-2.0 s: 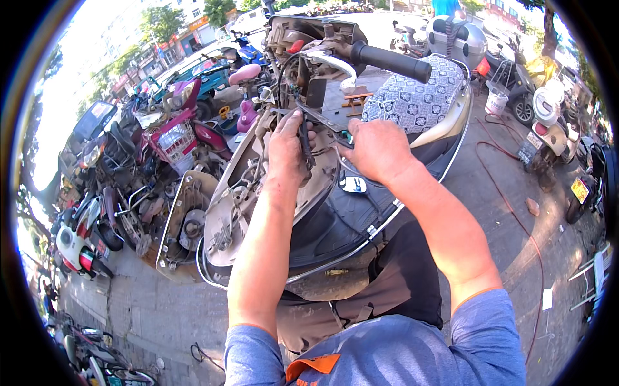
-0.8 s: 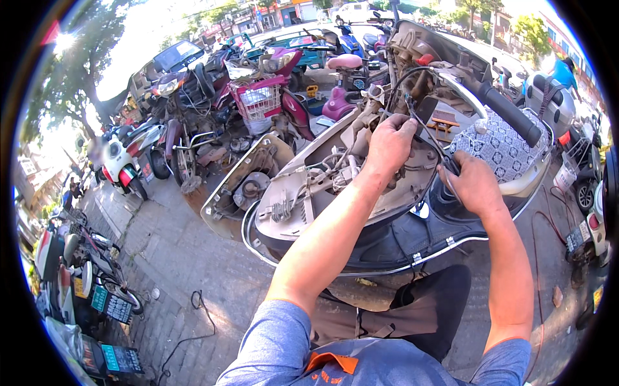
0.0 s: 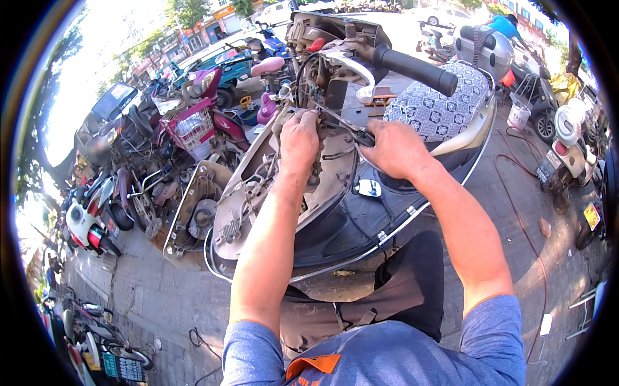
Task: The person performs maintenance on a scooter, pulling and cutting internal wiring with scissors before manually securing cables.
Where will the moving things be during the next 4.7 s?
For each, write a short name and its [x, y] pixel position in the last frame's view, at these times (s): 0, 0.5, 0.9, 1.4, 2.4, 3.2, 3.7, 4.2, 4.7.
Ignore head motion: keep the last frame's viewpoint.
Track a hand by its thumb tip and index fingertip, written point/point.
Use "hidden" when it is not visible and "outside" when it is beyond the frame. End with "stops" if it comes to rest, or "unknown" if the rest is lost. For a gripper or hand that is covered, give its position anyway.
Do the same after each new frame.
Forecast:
large metal scissors: [352, 130] [358, 135] [344, 154] [347, 149] [330, 147] [322, 149] [320, 144] [320, 147] [331, 152]
left hand: [312, 112]/[324, 118] [323, 113]/[327, 119] [322, 116]/[327, 116] [322, 119]/[320, 112] [318, 122]/[317, 111] [319, 123]/[317, 112] [317, 123]/[313, 111] [315, 124]/[311, 111] [313, 121]/[316, 113]
right hand: [363, 147]/[376, 137] [372, 155]/[385, 150] [364, 156]/[366, 187] [356, 139]/[357, 177] [336, 140]/[338, 167] [337, 156]/[338, 181] [336, 138]/[325, 173] [328, 136]/[323, 164] [333, 148]/[332, 179]

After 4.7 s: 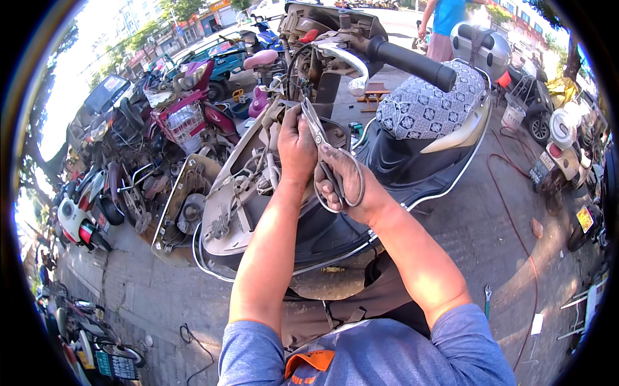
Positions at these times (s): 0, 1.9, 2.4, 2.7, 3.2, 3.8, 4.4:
large metal scissors: [322, 147] [359, 228] [365, 205] [352, 207] stops
black-sleeved wiring harness: [301, 101] [299, 116] [290, 119] [295, 122] [303, 121] [307, 121] [304, 110]
left hand: [304, 115]/[308, 107] [301, 96]/[298, 104] [286, 97]/[285, 105] [291, 100]/[297, 106] [297, 99]/[300, 104] [294, 101]/[301, 106] [303, 112]/[296, 107]
right hand: [325, 144]/[323, 175] [348, 240]/[363, 239] [361, 216]/[371, 216] [359, 208]/[365, 206] [330, 104]/[340, 104] [312, 102]/[309, 106] [308, 98]/[306, 103]

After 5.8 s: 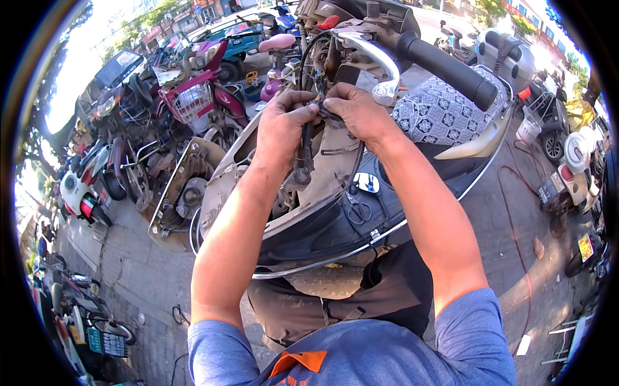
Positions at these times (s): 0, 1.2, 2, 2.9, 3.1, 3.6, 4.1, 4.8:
left hand: [313, 104]/[313, 96] [310, 95]/[302, 97] [309, 89]/[306, 92] [309, 86]/[306, 93] [308, 88]/[305, 93] [310, 85]/[311, 94] [311, 91]/[310, 98] [300, 84]/[301, 93]
right hand: [322, 100]/[322, 103] [320, 100]/[313, 97] [314, 97]/[308, 101] [317, 106]/[326, 100] [319, 117]/[327, 109] [329, 110]/[336, 107] [319, 100]/[328, 98] [325, 144]/[335, 143]

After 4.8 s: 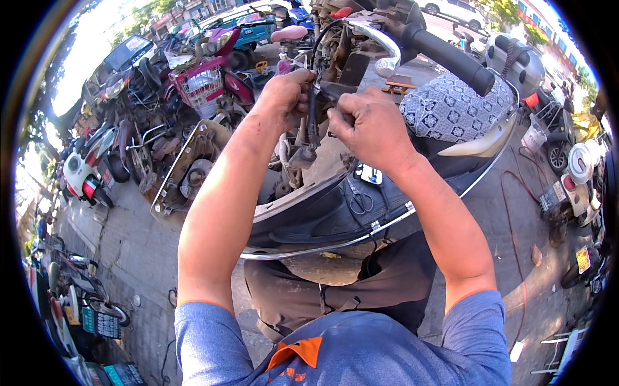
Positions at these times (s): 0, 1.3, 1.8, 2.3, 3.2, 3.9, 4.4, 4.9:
black-sleeved wiring harness: [313, 100] [313, 96] [319, 100] [327, 96] [325, 92] [324, 98] [325, 98] [330, 95]
small scrap of wrapping tape: [320, 92] [294, 183] [326, 231] [324, 214] hidden hidden hidden hidden
left hand: [313, 70]/[314, 78] [309, 69]/[315, 76] [312, 80]/[316, 81] [325, 84]/[326, 84] [320, 84]/[323, 88] [313, 90]/[321, 84] [316, 89]/[323, 83] [324, 90]/[326, 85]
right hand: [334, 126]/[344, 125] [310, 179]/[313, 172] [342, 234]/[344, 229] [334, 223]/[342, 216] [342, 235]/[330, 225] [336, 86]/[352, 92] [327, 80]/[335, 79] [336, 77]/[336, 85]

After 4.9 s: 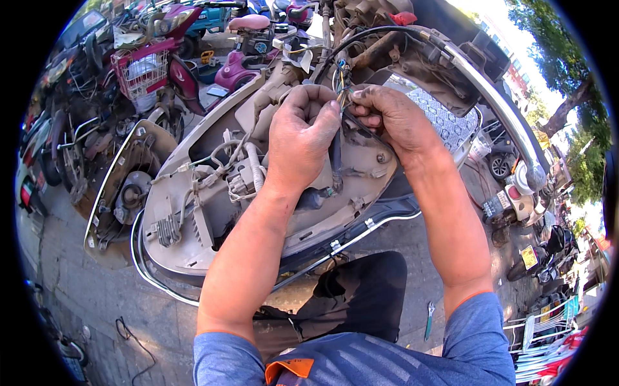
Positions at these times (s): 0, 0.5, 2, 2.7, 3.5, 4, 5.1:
black-sleeved wiring harness: [339, 116] [343, 112] [319, 114] stops
left hand: [333, 108]/[333, 100] [339, 101]/[337, 102] [318, 99]/[314, 95] [319, 102]/[315, 95] [320, 105]/[315, 97] [314, 105]/[310, 96] [315, 107]/[313, 97]
right hand: [353, 93]/[350, 104] [350, 88]/[345, 93] [336, 94]/[329, 94] [339, 98]/[344, 92] [337, 96]/[326, 96] [337, 98]/[324, 102] [338, 97]/[326, 101]

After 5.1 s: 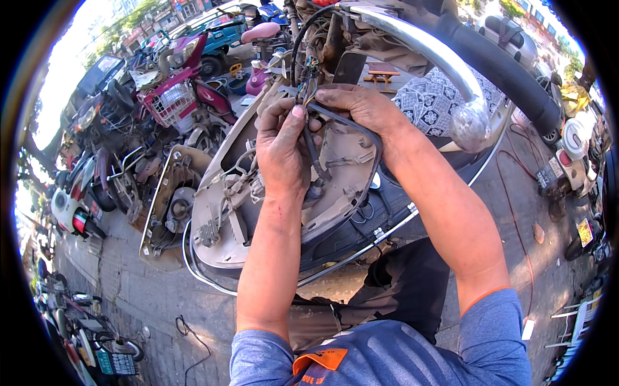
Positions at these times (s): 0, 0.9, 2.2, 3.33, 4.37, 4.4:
left hand: [295, 108]/[294, 100] [296, 110]/[295, 100] [305, 119]/[302, 105] [308, 95]/[296, 96] [290, 90]/[300, 91] [290, 91]/[300, 92]
right hand: [324, 91]/[316, 97] [322, 88]/[318, 81] [324, 93]/[336, 95] [336, 96]/[332, 94] stops

